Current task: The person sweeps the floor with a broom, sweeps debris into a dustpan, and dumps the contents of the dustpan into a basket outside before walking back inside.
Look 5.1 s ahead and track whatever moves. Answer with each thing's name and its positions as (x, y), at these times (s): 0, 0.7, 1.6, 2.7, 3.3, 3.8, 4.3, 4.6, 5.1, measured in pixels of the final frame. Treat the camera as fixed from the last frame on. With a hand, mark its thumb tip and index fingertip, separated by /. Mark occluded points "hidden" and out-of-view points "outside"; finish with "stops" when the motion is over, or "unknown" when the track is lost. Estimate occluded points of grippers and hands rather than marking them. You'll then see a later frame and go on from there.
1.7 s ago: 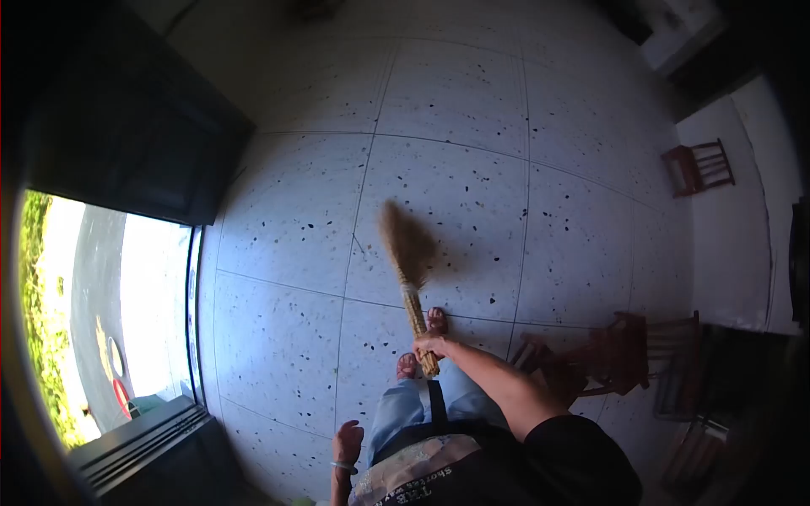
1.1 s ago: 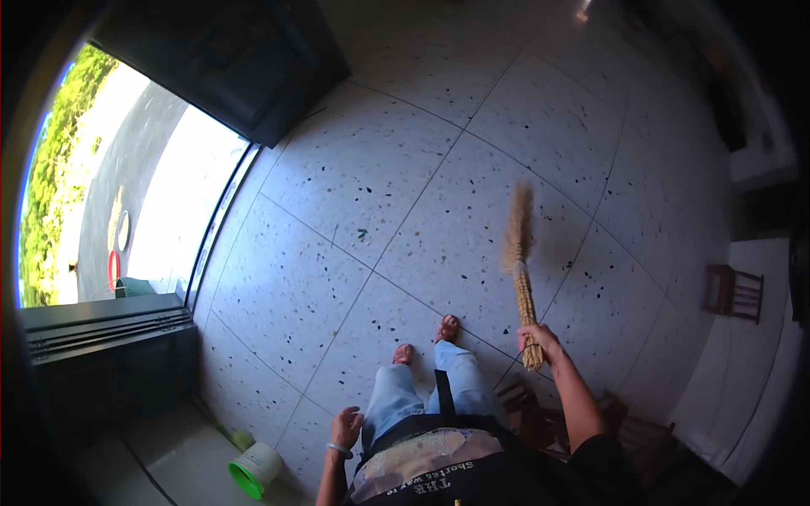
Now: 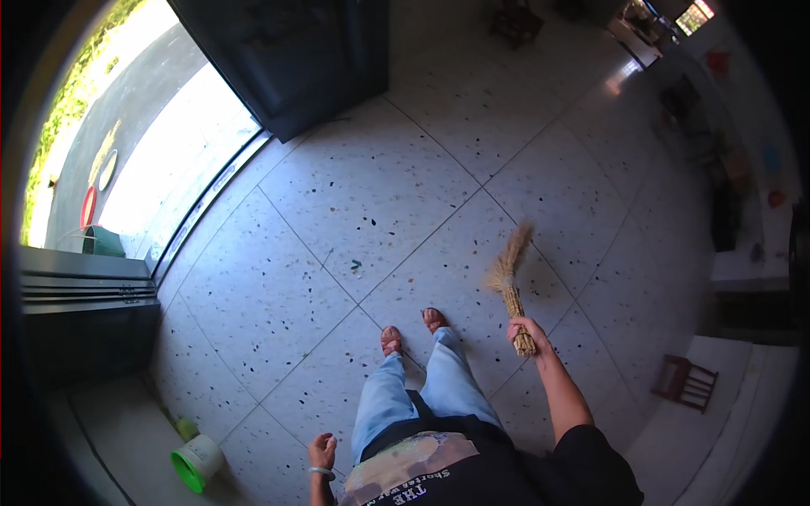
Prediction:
straw broom: (509, 283) (452, 237) (408, 287) (312, 372) (266, 393) (241, 363) (217, 308) (183, 374) (180, 342)
left hand: (333, 439)/(331, 436) (405, 445)/(405, 443) (420, 462)/(419, 459) (369, 496)/(370, 492) (352, 492)/(353, 488) (291, 478)/(294, 475) (252, 458)/(255, 456) (227, 452)/(229, 448) (207, 450)/(210, 448)
right hand: (514, 320)/(518, 323) (486, 304)/(490, 306) (493, 279)/(491, 270) (362, 359)/(380, 349) (313, 382)/(326, 369) (275, 347)/(289, 341) (249, 316)/(263, 315) (208, 367)/(219, 361) (198, 338)/(207, 338)

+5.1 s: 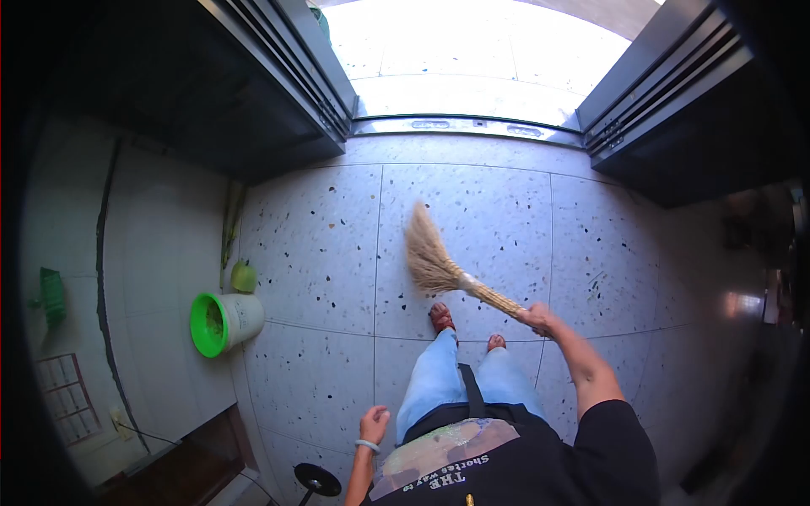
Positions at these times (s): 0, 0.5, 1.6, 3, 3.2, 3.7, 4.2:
straw broom: (461, 280) (526, 244) (597, 184) (544, 119) (551, 132) (555, 123) (585, 153)
left hand: (386, 414)/(385, 409) (384, 382)/(383, 377) (417, 226)/(414, 226) (439, 99)/(438, 102) (431, 96)/(429, 99) (433, 114)/(432, 118) (425, 102)/(424, 106)
right hand: (519, 314)/(531, 324) (576, 307)/(583, 317) (622, 228)/(621, 242) (569, 166)/(571, 180) (580, 177)/(580, 192) (576, 169)/(574, 185) (599, 191)/(597, 202)

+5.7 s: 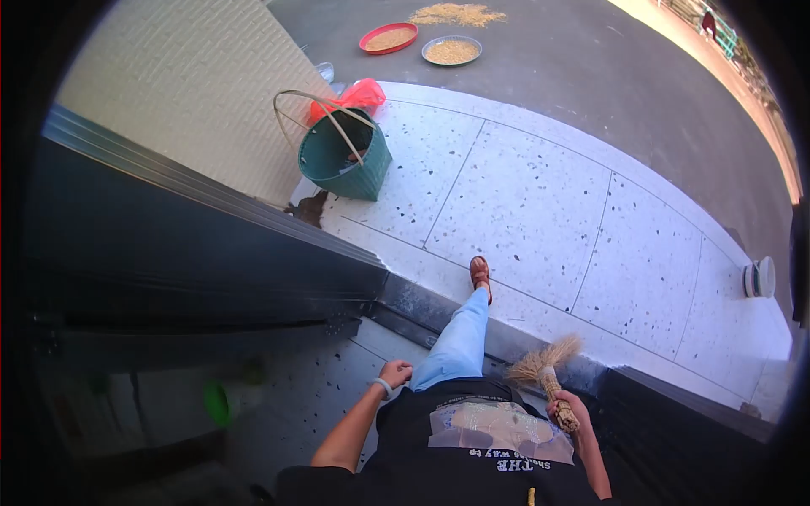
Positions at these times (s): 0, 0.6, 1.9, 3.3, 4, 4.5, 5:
straw broom: (548, 376) (503, 133) (363, 10) (357, 27) (376, 23) (374, 19) (390, 51)
gray long-handled metal dustpan: hidden (332, 87) (332, 87) (324, 86) (351, 44) (402, 85) (496, 109)
left hand: (412, 370)/(412, 368) (427, 188)/(429, 193) (349, 31)/(354, 35) (312, 38)/(311, 39) (319, 0)/(320, 3) outside (466, 21)/(468, 15)
right hand: (558, 393)/(557, 396) (528, 166)/(533, 172) (381, 1)/(383, 5) (371, 7)/(377, 8) (388, 9)/(393, 11) (381, 5)/(382, 5) (375, 14)/(374, 15)

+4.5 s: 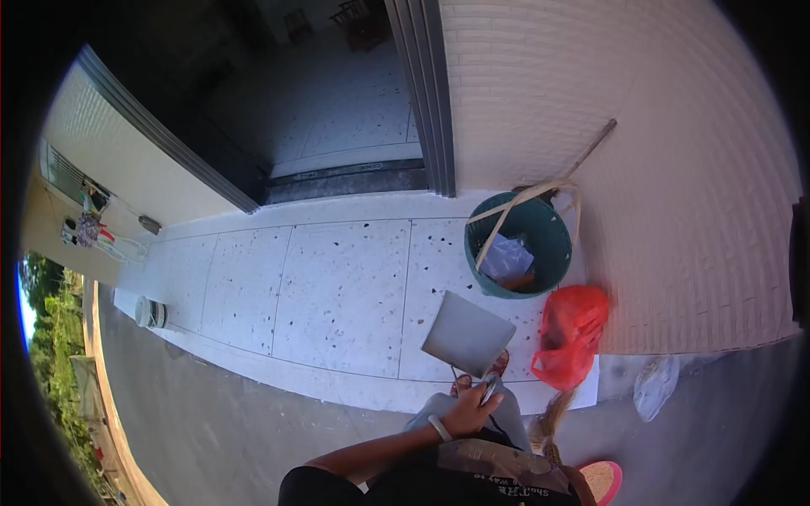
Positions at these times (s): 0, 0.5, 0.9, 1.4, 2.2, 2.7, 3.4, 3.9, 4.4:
straw broom: (548, 428) (457, 319) (425, 222) (359, 199) (292, 192) (271, 182) (261, 185) (242, 210) (235, 194)
gray long-handled metal dustpan: (468, 334) (348, 327) (331, 342) (313, 362) (263, 301) (247, 253) (263, 232) (264, 231) (257, 231)
left hand: (504, 394)/(494, 403) (301, 300)/(300, 318) (256, 331)/(259, 344) (237, 350)/(240, 357) (195, 269)/(206, 277) (196, 218)/(201, 228) (225, 194)/(225, 201) (231, 187)/(232, 192) (218, 189)/(218, 196)
right hand: (545, 461)/(547, 466) (514, 390)/(523, 397) (442, 256)/(447, 262) (347, 221)/(349, 223) (292, 208)/(291, 212) (258, 203)/(256, 205) (240, 204)/(240, 207) (218, 233)/(227, 232) (210, 212)/(215, 215)

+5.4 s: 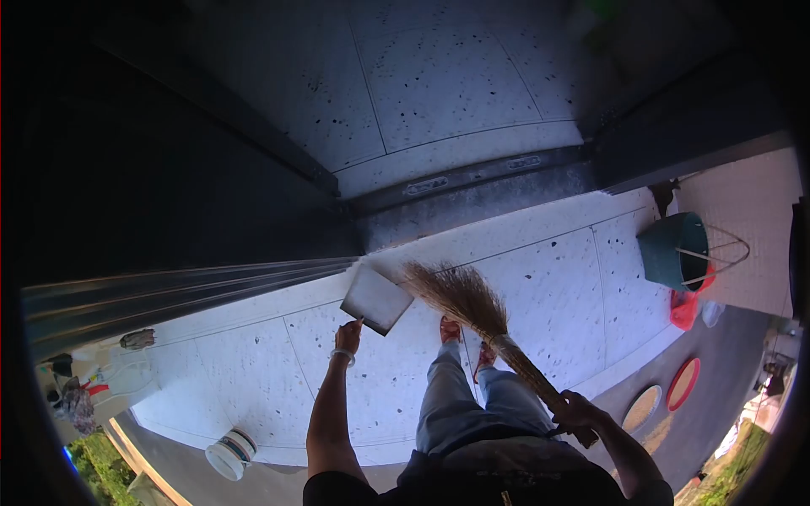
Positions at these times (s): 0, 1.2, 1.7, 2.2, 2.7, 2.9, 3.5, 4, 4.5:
straw broom: (496, 339) (559, 171) (551, 76) (451, 19) outside outside (296, 8) (317, 26) (282, 25)
gray long-handled metal dustpan: (377, 299) (419, 175) (396, 152) (373, 107) (354, 80) (351, 72) (366, 69) (377, 72) (369, 68)
left hand: (361, 320)/(359, 328) (376, 206)/(374, 222) (359, 174)/(361, 186) (339, 141)/(342, 143) (343, 113)/(351, 110) (348, 96)/(358, 90) (393, 74)/(404, 62) (422, 63)/(434, 49) (411, 57)/(419, 44)
right hand: (555, 419)/(560, 406) (592, 213)/(589, 219) (572, 96)/(573, 100) (442, 34)/(444, 36) outside outside (324, 1)/outside (328, 13)/(333, 14) (298, 1)/(303, 2)

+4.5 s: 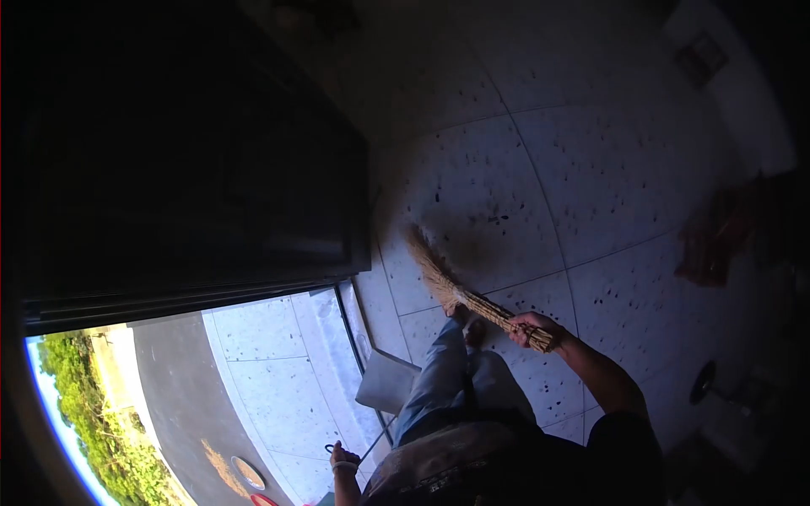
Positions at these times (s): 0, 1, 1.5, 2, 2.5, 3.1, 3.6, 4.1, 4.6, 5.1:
straw broom: (463, 296) (522, 142) (497, 136) (448, 110) (410, 151) (428, 228) (441, 260) (429, 299) (461, 188) (509, 212)
gray long-handled metal dustpan: (386, 383) (380, 371) (415, 360) (426, 334) (428, 340) (446, 355) (443, 378) (459, 393) (463, 386) (439, 350)
left hand: (337, 440)/(339, 453) (366, 440)/(374, 449) (399, 424)/(407, 432) (415, 418)/(423, 427) (439, 424)/(446, 432) (455, 429)/(461, 437) (468, 438)/(472, 444) (477, 447)/(481, 453) (471, 443)/(474, 449) (439, 423)/(441, 433)
right hand: (515, 320)/(509, 327) (530, 191)/(535, 201) (523, 197)/(530, 202) (511, 152)/(521, 157) (452, 203)/(459, 194) (494, 261)/(496, 248) (536, 247)/(533, 237) (496, 282)/(494, 272) (538, 206)/(545, 204) (593, 239)/(591, 225)

